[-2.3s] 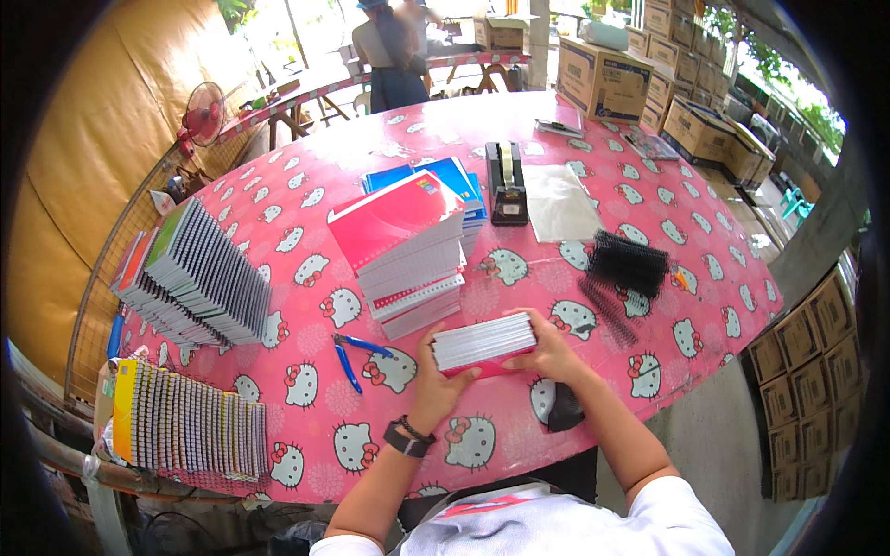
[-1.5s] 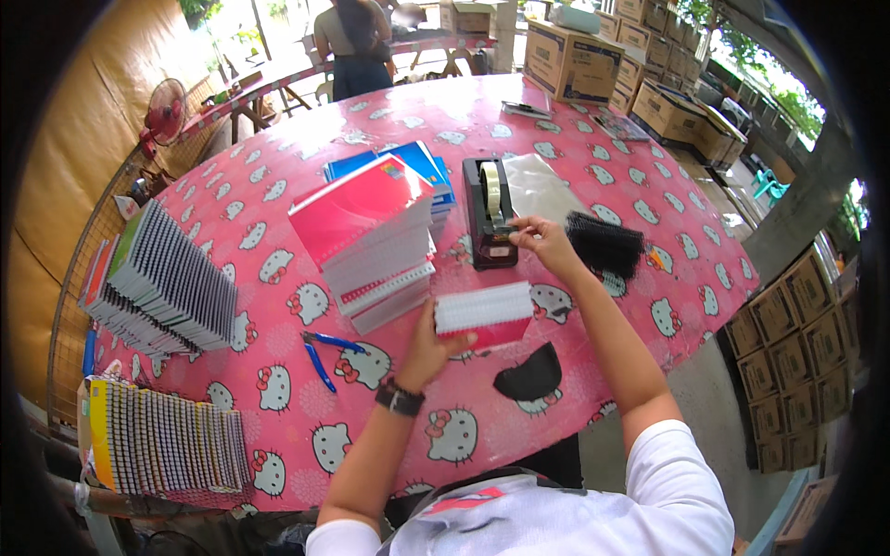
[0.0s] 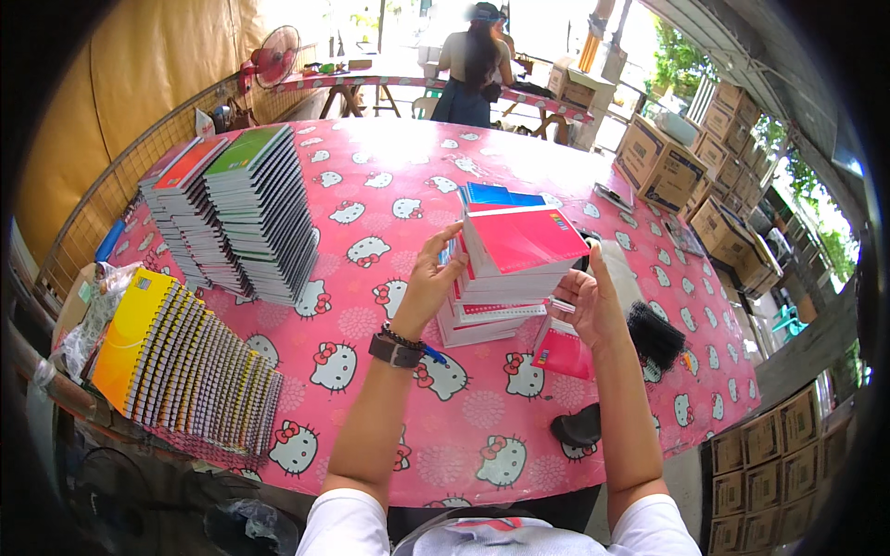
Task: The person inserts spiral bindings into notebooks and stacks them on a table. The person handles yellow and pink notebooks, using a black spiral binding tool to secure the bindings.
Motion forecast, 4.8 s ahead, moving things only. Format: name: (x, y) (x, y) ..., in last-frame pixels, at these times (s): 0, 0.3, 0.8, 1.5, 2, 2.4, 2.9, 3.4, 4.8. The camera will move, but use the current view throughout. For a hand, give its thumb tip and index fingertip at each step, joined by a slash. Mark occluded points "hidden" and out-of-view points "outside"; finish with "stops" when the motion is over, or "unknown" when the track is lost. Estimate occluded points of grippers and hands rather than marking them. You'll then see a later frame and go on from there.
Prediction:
black rubber binding pad: (577, 427) (577, 427) (577, 427) (608, 411) (632, 404) stops
bundle of unbound pink notebooks: (523, 246) (544, 264) (550, 340) (539, 369) (557, 366) (558, 379) (562, 374) (565, 379) (572, 367)
left hand: (464, 257)/(461, 224) (469, 262)/(471, 231) (537, 373)/(534, 283) (524, 393)/(508, 327) (537, 392)/(517, 326) (534, 404)/(524, 347) (525, 400)/(517, 356) (534, 408)/(530, 350) (532, 371)/(503, 325)
right hand: (597, 247)/(551, 272) (594, 245)/(573, 253) (565, 372)/(576, 285) (583, 435)/(597, 406) (574, 380)/(594, 351) (580, 369)/(586, 352) (588, 354)/(589, 345) (610, 356)/(613, 344) (561, 405)/(580, 378)

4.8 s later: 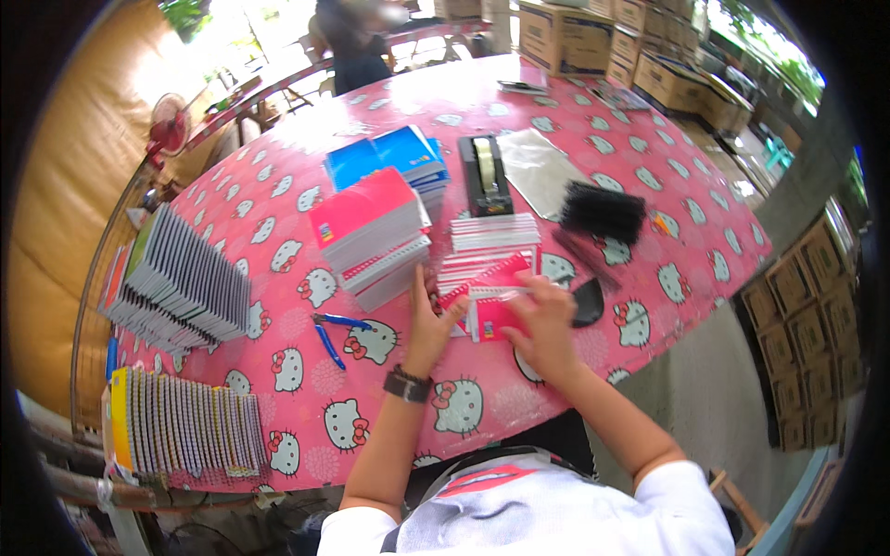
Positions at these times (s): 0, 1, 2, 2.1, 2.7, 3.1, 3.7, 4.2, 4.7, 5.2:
bundle of unbound pink notebooks: (366, 218) (348, 226) (329, 237) (329, 236) (304, 252) (413, 318) (487, 319) (495, 318) stops
pink notebook: hidden hidden hidden hidden hidden hidden hidden (470, 363) (493, 344) (505, 345)
left hand: (467, 302)/(423, 266) (306, 233)/(309, 229) (283, 260)/(300, 254) (283, 261)/(300, 255) (260, 268)/(268, 266) (371, 347)/(351, 300) (481, 360)/(423, 296) (463, 377)/(432, 344) (440, 356)/(429, 342) (457, 358)/(431, 330)
right hand: (512, 327)/(516, 292) (410, 275)/(406, 216) (412, 275)/(394, 239) (412, 275)/(394, 240) (403, 258)/(375, 239) (525, 274)/(526, 243) (501, 337)/(504, 287) (499, 362)/(489, 351) (514, 345)/(522, 327) (533, 344)/(542, 328)

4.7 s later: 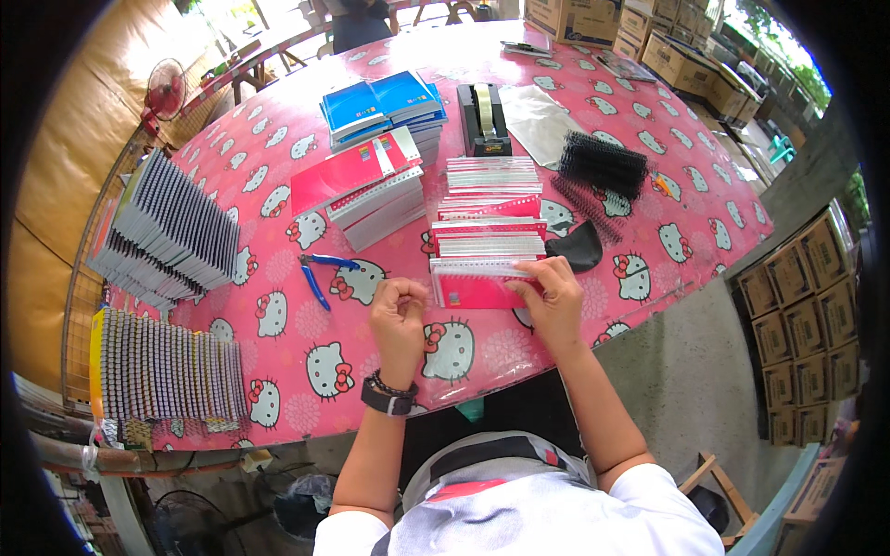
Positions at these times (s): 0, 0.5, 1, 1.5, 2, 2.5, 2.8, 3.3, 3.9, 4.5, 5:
black rubber binding pad: (576, 247) (576, 247) (576, 247) (576, 247) (576, 247) (576, 247) (576, 247) (576, 247) (581, 249) (577, 259) (516, 339)
pink notebook: (485, 285) (498, 287) (461, 320) (447, 326) (447, 317) (466, 322) (466, 322) (462, 324) (461, 328) hidden hidden
black spiral coil: hidden hidden hidden (568, 199) (592, 182) (545, 293) (567, 316) (544, 321) (535, 344) hidden hidden
left hand: (429, 298)/(419, 281) (448, 299)/(421, 269) (455, 332)/(404, 295) (465, 334)/(488, 310) (475, 326)/(491, 303) (493, 333)/(510, 313) (489, 332)/(507, 314) (487, 333)/(504, 316) (501, 346)/(494, 328) (506, 341)/(493, 321) (481, 355)/(477, 315)
right hand: (508, 287)/(516, 268) (528, 288)/(537, 270) (489, 310)/(492, 297) (576, 210)/(581, 196) (606, 192)/(600, 175) (547, 284)/(553, 260) (550, 318)/(545, 296) (540, 332)/(531, 314) (557, 261)/(584, 230) (541, 277)/(564, 242) (505, 346)/(492, 333)

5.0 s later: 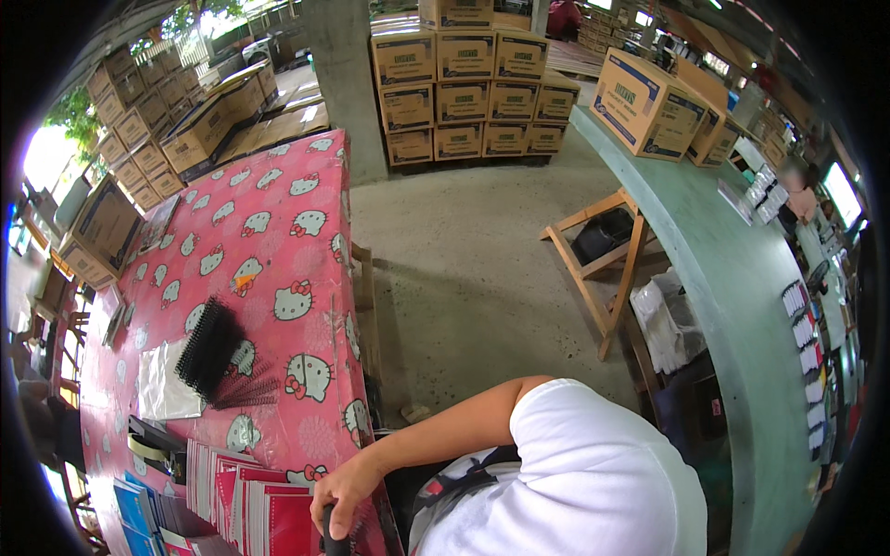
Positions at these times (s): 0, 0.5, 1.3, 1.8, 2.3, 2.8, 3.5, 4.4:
black rubber binding pad: (335, 532) (337, 543) (328, 532) (324, 546) (291, 431) stops
pink notebook: hidden hidden (345, 553) (349, 543) (323, 551) outside outside hidden
black spiral coil: hidden hidden (356, 538) (353, 528) (324, 528) outside outside hidden
left hand: (352, 547)/(316, 543) (352, 548)/(298, 555) (357, 547)/outside (360, 541)/(335, 550) (328, 555)/(314, 554) outside outside unknown
right hand: (342, 537)/(337, 527) (346, 551)/(335, 537) (338, 545)/(324, 536) (339, 553)/(325, 543) (303, 453)/(275, 437) outside outside (256, 495)/(248, 495)

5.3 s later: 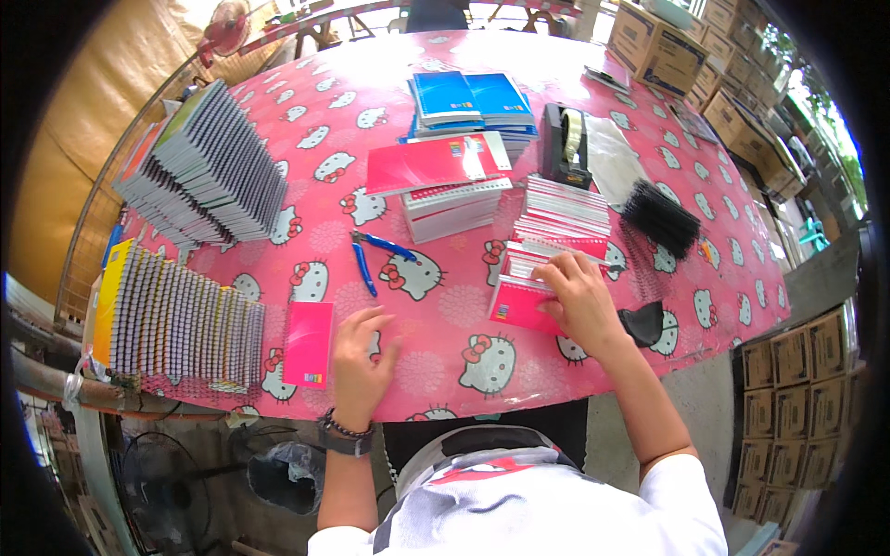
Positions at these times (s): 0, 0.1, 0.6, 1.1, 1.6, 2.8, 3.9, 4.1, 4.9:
black rubber binding pad: (642, 324) (642, 324) (642, 324) (642, 324) (642, 324) (642, 324) (620, 346) (589, 362) (545, 355)
pink notebook: (528, 304) (532, 293) (508, 343) (509, 336) (510, 330) (503, 338) (495, 349) (501, 362) (493, 359)
black spiral coil: hidden hidden hidden (629, 260) (674, 233) (574, 350) (558, 382) (561, 391) (522, 382)
left hand: (398, 343)/(385, 314) (447, 327)/(435, 294) (482, 350)/(474, 323) (510, 347)/(531, 332) (522, 339)/(532, 321) (528, 352)/(530, 339) (528, 381)/(526, 364) (519, 380)/(516, 365) (500, 365)/(470, 316)
right hand: (543, 297)/(540, 273) (548, 292)/(550, 269) (530, 332)/(534, 314) (627, 246)/(632, 240) (669, 244)/(671, 213) (564, 348)/(557, 343) (660, 367)/(607, 340) (634, 374)/(568, 366) (564, 384)/(539, 363)

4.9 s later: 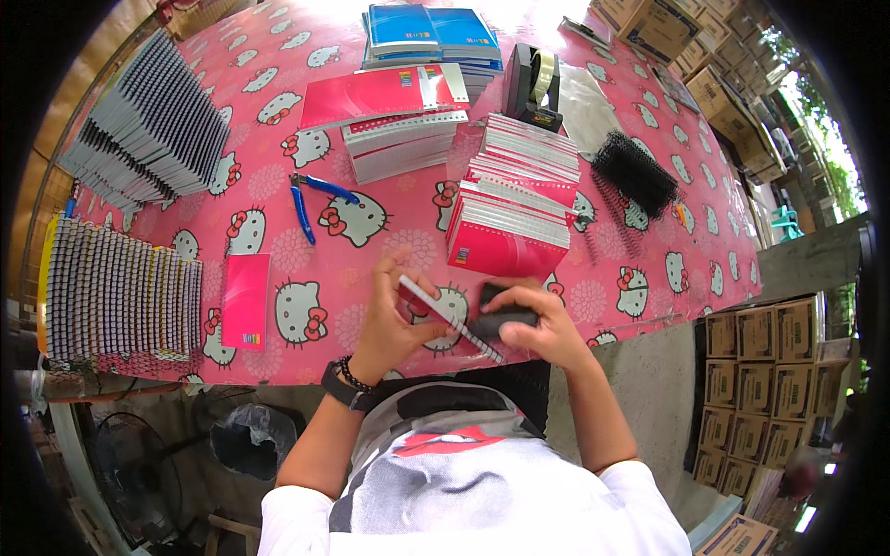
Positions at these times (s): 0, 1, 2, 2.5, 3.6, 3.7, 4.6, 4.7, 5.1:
black rubber binding pad: (503, 314) (476, 324) (619, 286) stops
pink notebook: (445, 316) (464, 332) (477, 325) (439, 345) (262, 306) stops
pink notebook: hidden hidden hidden hidden (476, 310) (474, 313) (469, 312) (457, 308) (459, 310)
black spiral coil: (477, 342) (468, 332) (482, 321) (438, 326) hidden hidden hidden hidden hidden
black spiral coil: hidden hidden hidden hidden hidden hidden (537, 301) (516, 297) (543, 328)
left hand: (453, 322)/(420, 267) (454, 339)/(434, 306) (473, 327)/(465, 309) (444, 329)/(435, 305) (465, 315)/(481, 286) (468, 318)/(491, 293) (475, 327)/(504, 308) (477, 325)/(505, 306) (472, 330)/(506, 312)
right hand: (525, 348)/(497, 321) (498, 338)/(469, 308) (468, 338)/(482, 307) (441, 343)/(452, 314) (534, 263)/(530, 253) (548, 251)/(545, 243) (532, 304)/(541, 269) (511, 306)/(519, 269) (528, 339)/(525, 321)

